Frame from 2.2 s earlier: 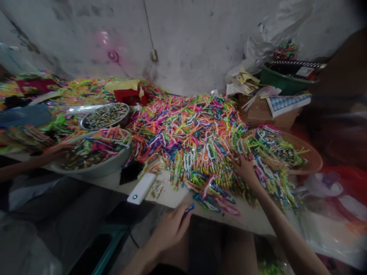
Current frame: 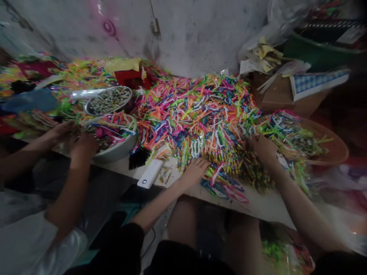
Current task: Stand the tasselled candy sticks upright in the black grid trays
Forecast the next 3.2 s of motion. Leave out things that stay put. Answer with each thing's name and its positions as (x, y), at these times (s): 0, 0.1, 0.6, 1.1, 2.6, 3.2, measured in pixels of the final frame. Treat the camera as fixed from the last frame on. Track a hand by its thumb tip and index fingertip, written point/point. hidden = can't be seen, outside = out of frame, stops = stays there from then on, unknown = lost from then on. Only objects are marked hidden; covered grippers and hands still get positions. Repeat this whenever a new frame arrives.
left hand: (206, 170)/(209, 165) (210, 165)/(212, 163) (210, 163)/(213, 161) (217, 172)/(214, 169) (218, 178)/(222, 176) (216, 175)/(223, 169)
right hand: (253, 135)/(257, 138) (256, 144)/(260, 141) (242, 230)/(238, 229) (241, 230)/(235, 231) (240, 228)/(236, 230) (238, 228)/(236, 228)

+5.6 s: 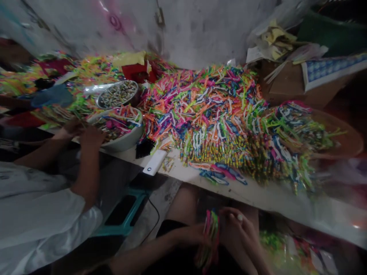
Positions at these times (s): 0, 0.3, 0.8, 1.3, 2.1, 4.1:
bunch of multicoloured tasselled candy sticks: (209, 238) (196, 257) (200, 258) (200, 253) (214, 238) (186, 213)
left hand: (217, 248)/(217, 247) (205, 268)/(206, 264) outside/(215, 256) outside/(211, 256) (215, 222)/(224, 216) (96, 124)/(103, 131)
right hand: (231, 215)/(222, 210) (200, 235)/(193, 223) (205, 243)/(199, 235) (211, 237)/(209, 229) (235, 233)/(231, 216) (233, 131)/(237, 132)

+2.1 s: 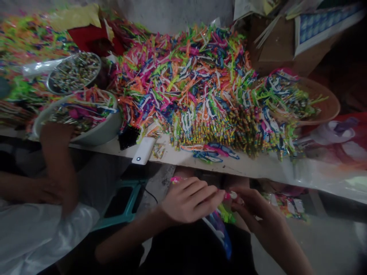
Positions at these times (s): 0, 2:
bunch of multicoloured tasselled candy sticks: (215, 215) (184, 195)
left hand: (214, 200)/(222, 193) (45, 112)/(62, 122)
right hand: (234, 206)/(229, 191) (223, 108)/(228, 109)

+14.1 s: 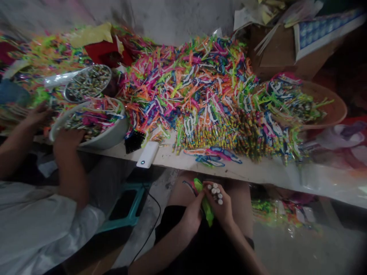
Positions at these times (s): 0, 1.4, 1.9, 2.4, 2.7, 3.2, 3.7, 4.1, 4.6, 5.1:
bunch of multicoloured tasselled candy sticks: (203, 201) (215, 201) (218, 200) (225, 200) (228, 190) (221, 183) (220, 187) (224, 182) (224, 185) (225, 187)
bunch of white-capped candy sticks: (216, 193) (217, 233) (244, 212) (260, 191) (257, 190) (245, 184) (245, 185) (260, 187) (266, 196) (253, 202)
left hand: (206, 186)/(207, 186) (214, 209)/(216, 202) (222, 208)/(221, 207) (236, 192)/(234, 198) (242, 192)/(238, 191) (233, 182)/(229, 183) (227, 176)/(226, 182) (227, 183)/(232, 173) (223, 178)/(238, 171) (227, 180)/(235, 176)
right hand: (208, 189)/(207, 184) (206, 241)/(209, 233) (236, 211)/(235, 210) (252, 187)/(249, 187) (245, 185)/(246, 192) (235, 181)/(237, 193) (234, 184)/(234, 181) (249, 185)/(245, 175) (261, 193)/(251, 177) (261, 203)/(239, 183)

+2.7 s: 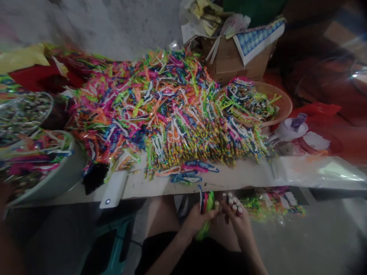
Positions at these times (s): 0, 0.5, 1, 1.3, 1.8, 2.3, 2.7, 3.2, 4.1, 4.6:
bunch of multicoloured tasselled candy sticks: (205, 212) (196, 207) (196, 213) (196, 209) (188, 223) (191, 224) (188, 220) (146, 187) (155, 208) (155, 222)
bunch of white-capped candy sticks: (233, 203) (218, 203) (219, 204) (230, 207) (231, 228) (224, 231) (217, 230) (213, 157) (190, 196) (187, 210)
left hand: (219, 211)/(217, 208) (207, 204)/(206, 202) (200, 198)/(202, 202) (198, 211)/(203, 195) (186, 214)/(202, 199) (191, 215)/(201, 204) (195, 217)/(204, 210) (158, 185)/(163, 178) (153, 203)/(167, 187) (149, 214)/(168, 198)
right hand: (221, 202)/(224, 207) (208, 204)/(214, 214) (208, 207)/(209, 201) (219, 208)/(215, 195) (227, 222)/(213, 207) (233, 228)/(206, 213) (221, 229)/(203, 217) (215, 158)/(206, 150) (181, 202)/(181, 190) (194, 206)/(179, 198)

